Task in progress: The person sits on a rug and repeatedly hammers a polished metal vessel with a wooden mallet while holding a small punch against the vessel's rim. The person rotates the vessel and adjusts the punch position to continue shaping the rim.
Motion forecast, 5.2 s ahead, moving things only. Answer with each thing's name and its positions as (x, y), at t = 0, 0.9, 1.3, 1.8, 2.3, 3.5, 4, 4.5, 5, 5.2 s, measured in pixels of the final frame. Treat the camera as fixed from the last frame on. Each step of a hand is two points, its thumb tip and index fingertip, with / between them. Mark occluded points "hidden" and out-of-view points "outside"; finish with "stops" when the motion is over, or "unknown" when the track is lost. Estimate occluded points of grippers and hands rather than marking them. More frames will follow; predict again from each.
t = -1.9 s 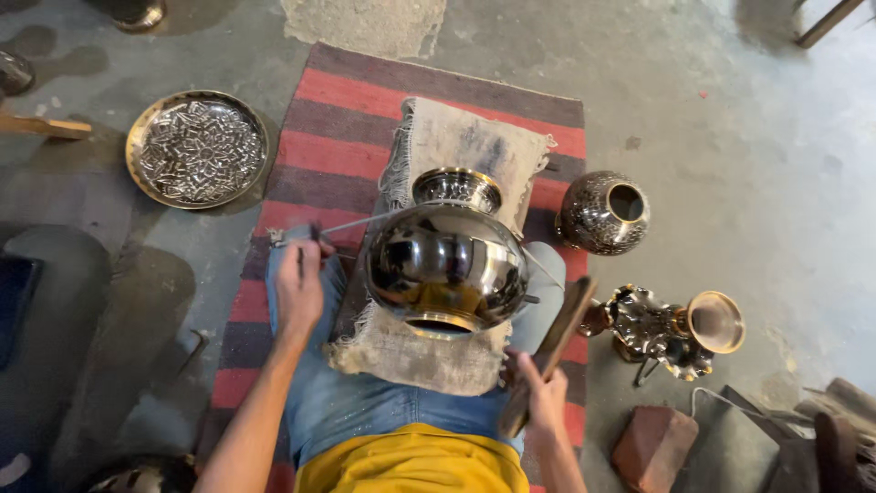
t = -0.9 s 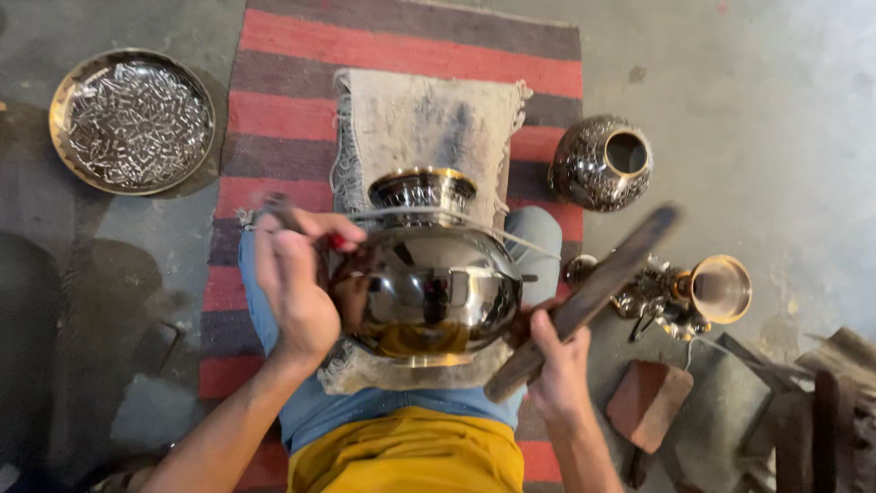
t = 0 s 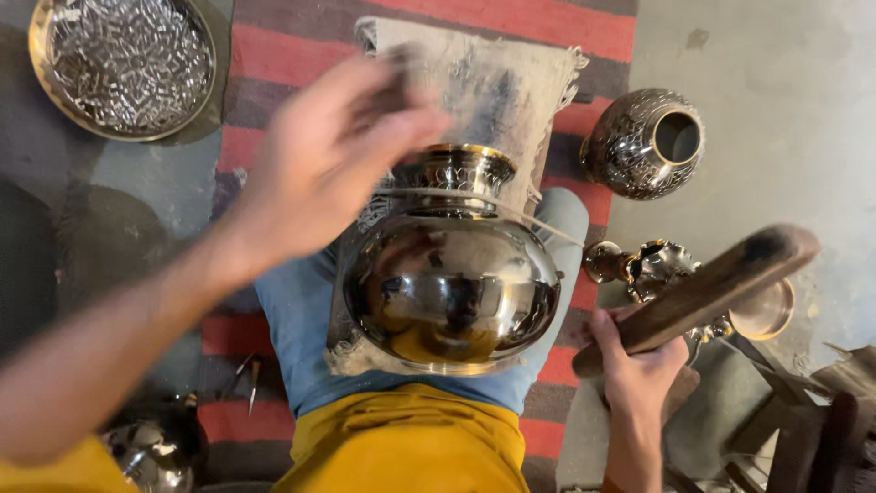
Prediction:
flat wooden mallet stick: (698, 299) (678, 262) (672, 277) (664, 251) (666, 224) (674, 245) (698, 216) (702, 238) (717, 212) (694, 221)
dark-handled engraving punch: (400, 85) (591, 176) (581, 199) (582, 177) (576, 183) (566, 179) (567, 155) (549, 166) (531, 147) (527, 137)
left hand: (398, 130)/(412, 95) (535, 180)/(587, 149) (530, 176)/(584, 147) (520, 171)/(573, 145) (516, 170)/(572, 146) (507, 166)/(564, 146) (507, 150)/(568, 129) (491, 157)/(553, 139) (483, 156)/(536, 116) (480, 149)/(538, 108)
right hand: (598, 314)/(609, 320) (590, 250)/(618, 255) (583, 251)/(609, 256) (581, 250)/(606, 246) (575, 229)/(586, 241) (591, 233)/(607, 234) (637, 208)/(641, 210) (631, 223)/(645, 227) (659, 190)/(690, 184) (640, 207)/(692, 194)

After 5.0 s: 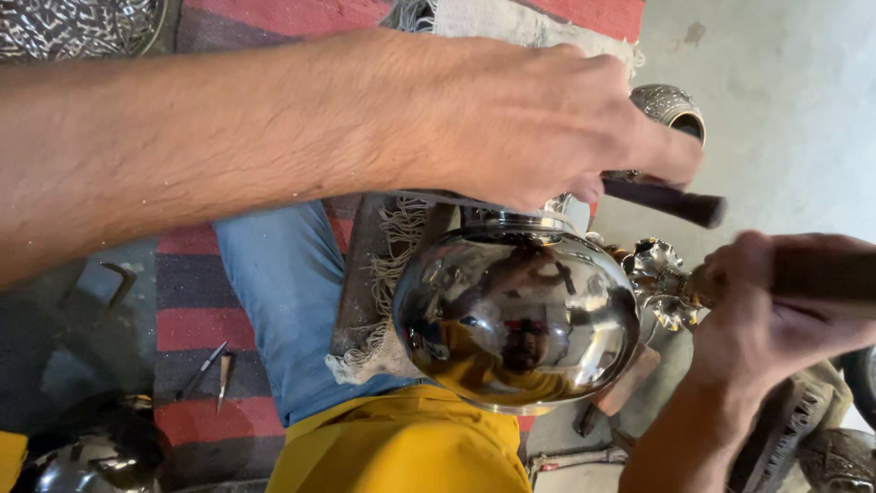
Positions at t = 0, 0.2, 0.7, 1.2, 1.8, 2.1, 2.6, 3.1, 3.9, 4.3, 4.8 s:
flat wooden mallet stick: (810, 274) (792, 283) (778, 256) (778, 307) (793, 255) (762, 288) (756, 281) (802, 252) (793, 273) (792, 269) (831, 235)
dark-handled engraving punch: (657, 199) (662, 191) (656, 215) (644, 220) (635, 186) (617, 218) (612, 225) (592, 190) (591, 213) (591, 209) (556, 186)
left hand: (590, 196)/(669, 165) (594, 191)/(682, 160) (584, 201)/(648, 177) (572, 205)/(630, 178) (574, 188)/(639, 151) (559, 199)/(601, 178) (564, 201)/(607, 184) (540, 195)/(592, 157) (545, 209)/(602, 188) (542, 204)/(597, 180) (519, 195)/(564, 162)
right hand: (743, 239)/(783, 241) (727, 257)/(792, 255) (683, 245)/(686, 252) (713, 263)/(731, 271) (716, 234)/(736, 244) (708, 245)/(767, 240) (684, 239)/(693, 270) (727, 233)/(744, 228) (746, 234)/(755, 242) (714, 231)/(720, 243) (765, 241)/(780, 242)

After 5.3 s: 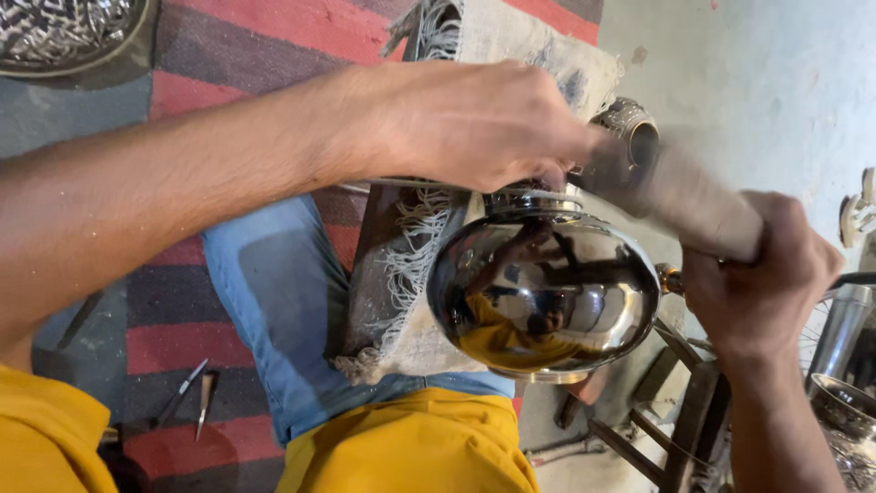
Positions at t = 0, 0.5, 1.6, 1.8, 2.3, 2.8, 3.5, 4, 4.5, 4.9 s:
flat wooden mallet stick: (691, 203) (703, 194) (822, 248) (811, 253) (624, 300) (721, 250) (733, 226) (754, 250) (761, 251) (765, 238)
dark-handled engraving punch: (597, 182) (584, 173) (575, 192) (490, 132) (613, 168) (700, 174) (687, 191) (683, 202) (685, 186) (678, 198)
left hand: (554, 172)/(621, 167) (548, 171)/(610, 156) (522, 170)/(584, 175) (512, 163)/(528, 150) (640, 218)/(639, 173) (647, 175)/(692, 155) (620, 175)/(689, 158) (627, 184)/(697, 174) (626, 172)/(686, 163) (630, 177)/(690, 171)
right hand: (714, 215)/(725, 225) (751, 203)/(758, 209) (763, 209)/(786, 214) (707, 263)/(710, 263) (588, 318)/(573, 292) (641, 280)/(657, 266) (647, 233)/(657, 235) (661, 235)/(683, 237) (676, 218)/(699, 220) (668, 228)/(699, 222)

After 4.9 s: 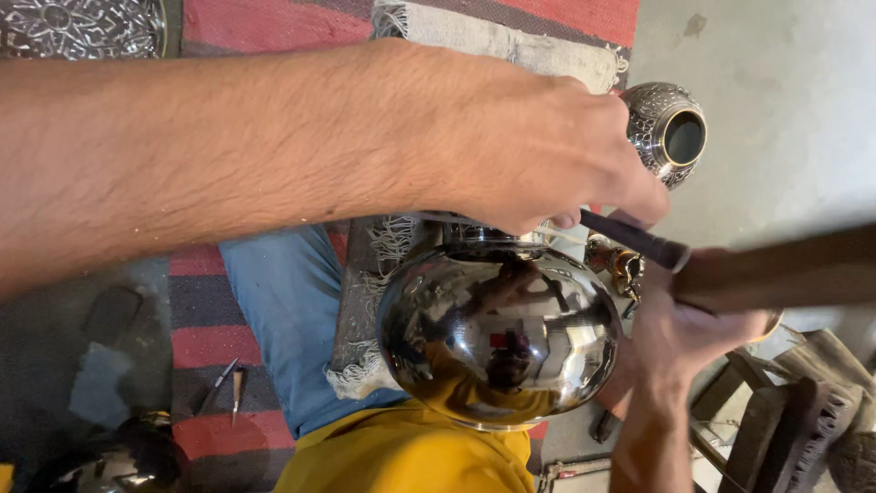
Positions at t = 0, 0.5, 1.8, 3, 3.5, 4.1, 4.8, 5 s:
flat wooden mallet stick: (777, 271) (792, 285) (788, 308) (739, 261) (711, 202) (814, 263) (817, 274) (818, 278)
dark-handled engraving punch: (630, 237) (627, 217) (599, 245) (571, 238) (514, 203) (544, 219) (522, 227) (530, 233)
left hand: (573, 212)/(645, 204) (561, 209)/(629, 191) (540, 216)/(606, 208) (521, 213)/(574, 197) (493, 195)/(547, 170) (493, 201)/(555, 182) (466, 192)/(532, 206) (473, 194)/(537, 200)
right hand: (659, 254)/(695, 248) (688, 251)/(687, 257) (725, 259)/(779, 259) (705, 253)/(721, 250) (725, 239)/(746, 239) (724, 237)/(759, 245) (697, 229)/(732, 248) (709, 231)/(733, 247)

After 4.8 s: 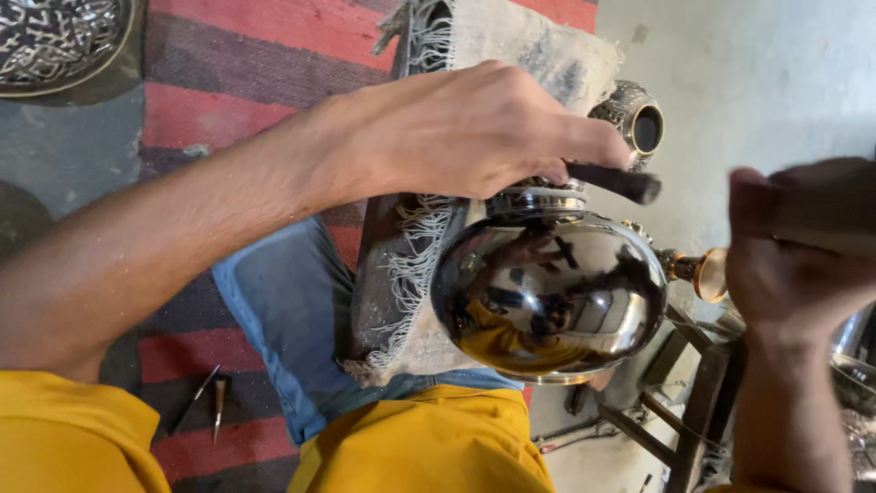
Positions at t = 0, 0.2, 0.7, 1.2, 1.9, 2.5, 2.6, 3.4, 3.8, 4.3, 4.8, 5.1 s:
flat wooden mallet stick: (824, 212) (818, 218) (866, 198) (857, 205) (870, 186) (786, 240) (778, 283) (732, 252) (735, 246) (740, 235) (767, 244) (748, 253)
dark-handled engraving punch: (609, 179) (612, 186) (587, 172) (589, 188) (570, 191) (415, 171) (422, 156) (709, 161) (690, 191) (692, 192) (699, 176) (694, 190)
left hand: (545, 154)/(629, 157) (549, 157)/(626, 154) (536, 182)/(598, 150) (531, 165)/(598, 160) (531, 183)/(585, 165) (458, 183)/(430, 149) (458, 178)/(431, 140) (648, 170)/(718, 143) (638, 176)/(701, 164) (638, 181)/(700, 163) (635, 174)/(693, 151) (635, 167)/(697, 146)
right hand: (722, 187)/(753, 199) (725, 190)/(749, 200) (749, 183)/(781, 170) (750, 190)/(768, 195) (756, 175)/(782, 182) (670, 313)/(674, 277) (666, 339)/(662, 312) (667, 274)/(670, 264) (635, 237)/(654, 248) (638, 238)/(658, 247) (688, 228)/(722, 228) (643, 220)/(666, 231)

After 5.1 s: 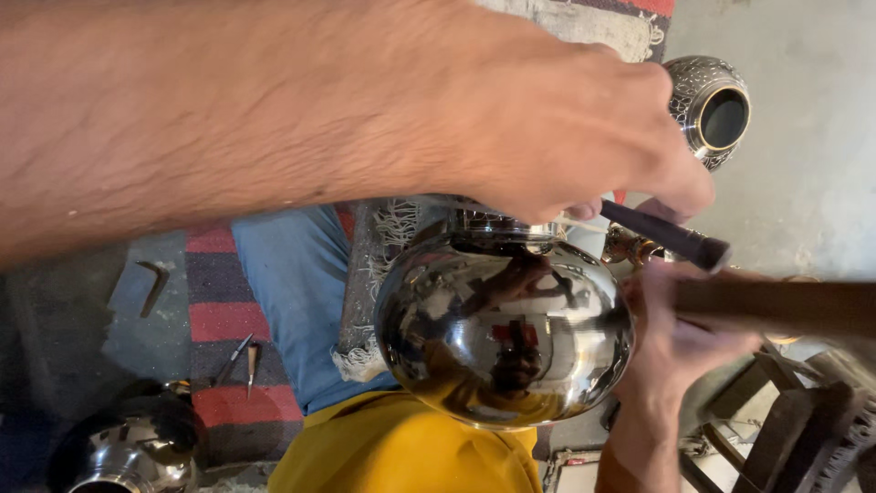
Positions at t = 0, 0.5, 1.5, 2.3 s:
flat wooden mallet stick: (773, 307) (785, 306) (800, 309) (803, 309)
dark-handled engraving punch: (660, 231) (660, 225) (645, 220) (633, 224)
left hand: (589, 197)/(669, 175) (591, 195)/(674, 164) (576, 210)/(664, 168) (574, 205)/(641, 183)
right hand: (643, 248)/(670, 264) (687, 258)/(714, 251) (725, 240)/(738, 262) (717, 263)/(720, 297)

